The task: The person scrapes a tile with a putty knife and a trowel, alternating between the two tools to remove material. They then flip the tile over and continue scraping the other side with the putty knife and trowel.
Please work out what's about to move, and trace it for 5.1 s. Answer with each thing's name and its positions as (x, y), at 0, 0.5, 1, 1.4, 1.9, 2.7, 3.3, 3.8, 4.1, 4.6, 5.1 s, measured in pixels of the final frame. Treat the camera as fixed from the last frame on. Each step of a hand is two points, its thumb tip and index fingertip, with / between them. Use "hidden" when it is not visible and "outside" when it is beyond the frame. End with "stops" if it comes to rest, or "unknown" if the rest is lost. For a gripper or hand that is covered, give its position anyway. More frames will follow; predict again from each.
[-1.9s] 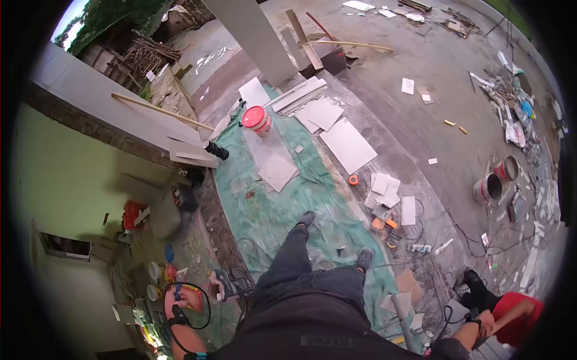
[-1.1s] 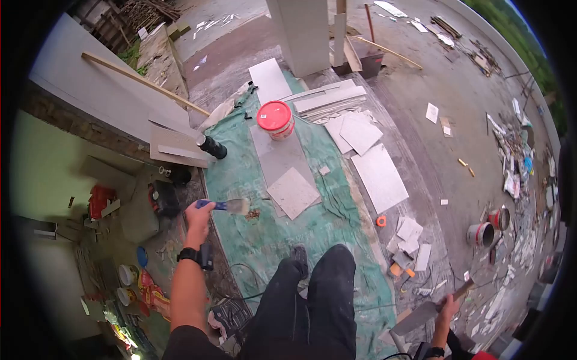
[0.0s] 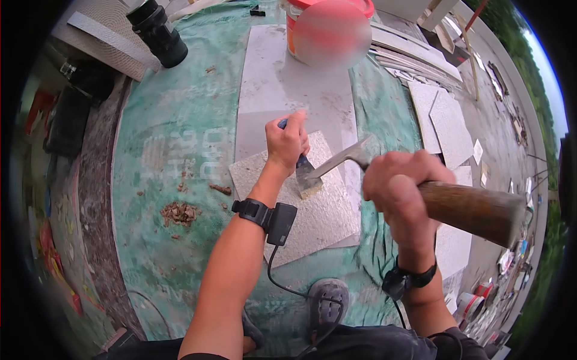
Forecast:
wooden-handled trowel: (365, 166) (352, 177) (367, 187) (357, 191) (377, 190) (373, 185) (381, 186) (378, 187) (365, 184) (373, 185) (357, 192)
left hand: (301, 110)/(295, 133) (289, 116)/(287, 134) (298, 116)/(293, 133) stops
right hand: (378, 179)/(393, 190) (380, 191)/(387, 202) (384, 197)/(387, 209) (383, 196)/(386, 208) (405, 203)/(405, 215) (398, 188)/(401, 201) (389, 196)/(395, 206) (402, 195)/(404, 206) (381, 188)/(389, 200) (383, 190)/(388, 202) (372, 192)/(380, 205)

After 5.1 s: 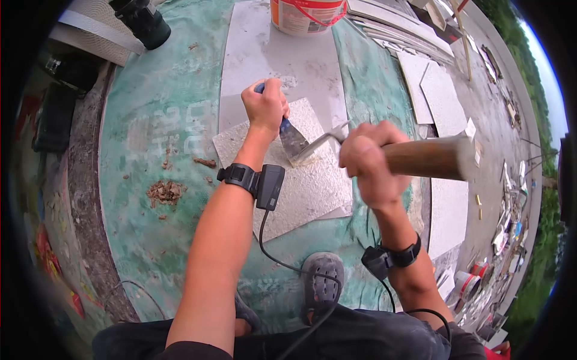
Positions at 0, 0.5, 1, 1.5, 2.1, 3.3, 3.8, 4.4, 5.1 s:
wooden-handled trowel: (343, 142) (359, 137) (340, 145) (354, 154) (363, 152) (341, 161) (344, 172) (358, 166) (335, 172)
left hand: (276, 78)/(274, 95) (272, 83)/(269, 100) (274, 83)/(271, 101) (267, 84)/(264, 103) stops
right hand: (361, 140)/(371, 157) (369, 146)/(379, 163) (362, 148)/(371, 165) (369, 164)/(375, 177) (401, 171)/(400, 184) (367, 174)/(376, 185) (360, 186)/(369, 195) (379, 188)/(385, 197) (356, 190)/(367, 196)

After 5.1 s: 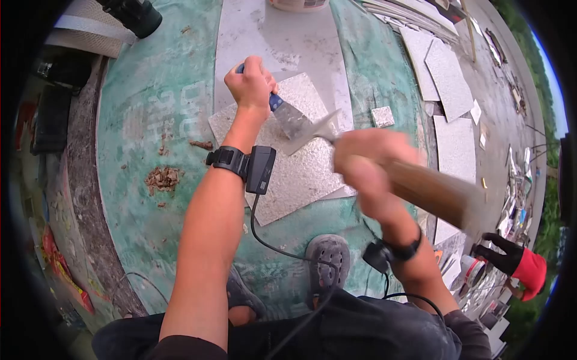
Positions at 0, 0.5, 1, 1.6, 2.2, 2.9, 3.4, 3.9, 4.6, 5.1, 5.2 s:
wooden-handled trowel: (336, 143) (355, 131) (341, 128) (379, 115) (387, 120) (389, 122) (352, 127) (381, 132) (355, 129) (410, 137) (431, 133)
left hand: (259, 57)/(258, 75) (259, 55)/(258, 72) (263, 54)/(260, 72) (261, 58)/(258, 75) (267, 53)/(263, 71) (268, 54)/(264, 71) (267, 52)/(265, 68) (268, 52)/(265, 68) (271, 51)/(268, 66) (261, 43)/(265, 61) (260, 35)/(270, 58)
right hand: (361, 164)/(374, 171) (387, 150)/(394, 161) (368, 138)/(382, 150) (401, 133)/(404, 145) (432, 148)/(428, 161) (426, 154)/(422, 163) (376, 145)/(387, 156) (401, 157)/(406, 167) (381, 147)/(389, 161) (448, 160)/(439, 170) (474, 150)/(464, 158)

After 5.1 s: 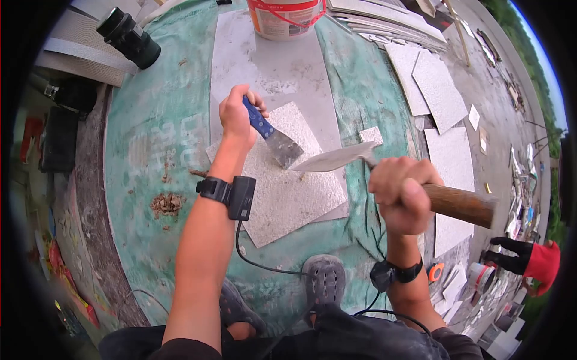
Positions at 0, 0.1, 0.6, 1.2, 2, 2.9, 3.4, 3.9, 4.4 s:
blue-handled putty knife: (267, 130) (268, 130) (272, 141) (259, 141) (267, 142) stops
wooden-handled trowel: (372, 163) (392, 156) (402, 161) (327, 134) (320, 146) (344, 141) (314, 152) (359, 157) (331, 154)
left hand: (245, 80)/(249, 98) (242, 74)/(253, 95) (236, 78)/(243, 107) (248, 91)/(247, 107) (261, 92)/(257, 111) stops
right hand: (411, 181)/(406, 191) (438, 168)/(431, 176) (466, 151)/(453, 167) (418, 131)/(406, 148) (349, 147)/(358, 148) (403, 141)/(405, 151) (350, 133)/(354, 144) (395, 165)/(404, 175) (363, 148)/(363, 159)

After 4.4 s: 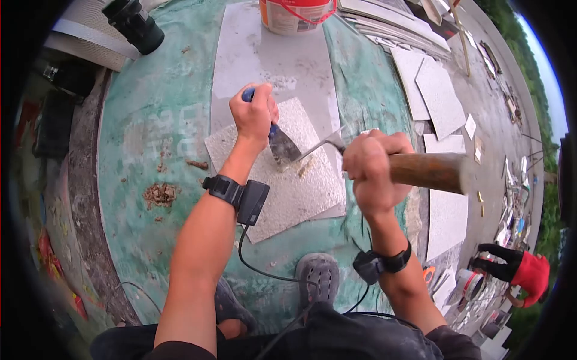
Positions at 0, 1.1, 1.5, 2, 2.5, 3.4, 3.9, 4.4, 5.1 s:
wooden-handled trowel: (343, 150) (327, 164) (333, 161) (361, 163) (336, 164) (316, 166) (356, 161) (327, 173) (330, 164)
left hand: (269, 85)/(264, 99) (256, 84)/(262, 98) (257, 87)/(261, 103) (260, 88)/(264, 104) (252, 90)/(256, 104) (251, 85)/(256, 99) (251, 87)/(258, 100) (240, 86)/(244, 97) (243, 87)/(248, 98)
right hand: (376, 147)/(375, 157) (361, 155)/(366, 172) (364, 155)/(370, 171) (385, 175)/(386, 187) (372, 166)/(376, 181) (337, 160)/(346, 172) (397, 177)/(400, 187) (366, 170)/(368, 183) (357, 171)/(363, 178)

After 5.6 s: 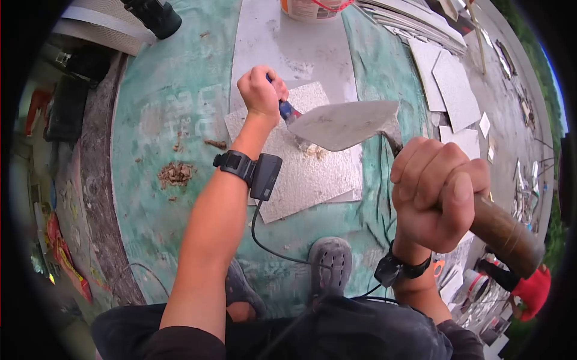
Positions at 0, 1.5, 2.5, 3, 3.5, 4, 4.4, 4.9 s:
wooden-handled trowel: (397, 148) (344, 147) (341, 143) (359, 125) (355, 121) (387, 104) (384, 104) (379, 100)
left hand: (267, 70)/(272, 83) (258, 65)/(262, 75) (255, 65)/(259, 74) (262, 66)/(266, 76) (261, 65)/(265, 74) stops
right hand: (433, 167)/(417, 179) (376, 152)/(379, 163) (360, 147)/(369, 159) (382, 136)/(385, 151) (374, 117)/(380, 133) (410, 104)/(412, 123) (401, 104)/(406, 122) (399, 93)/(404, 111)

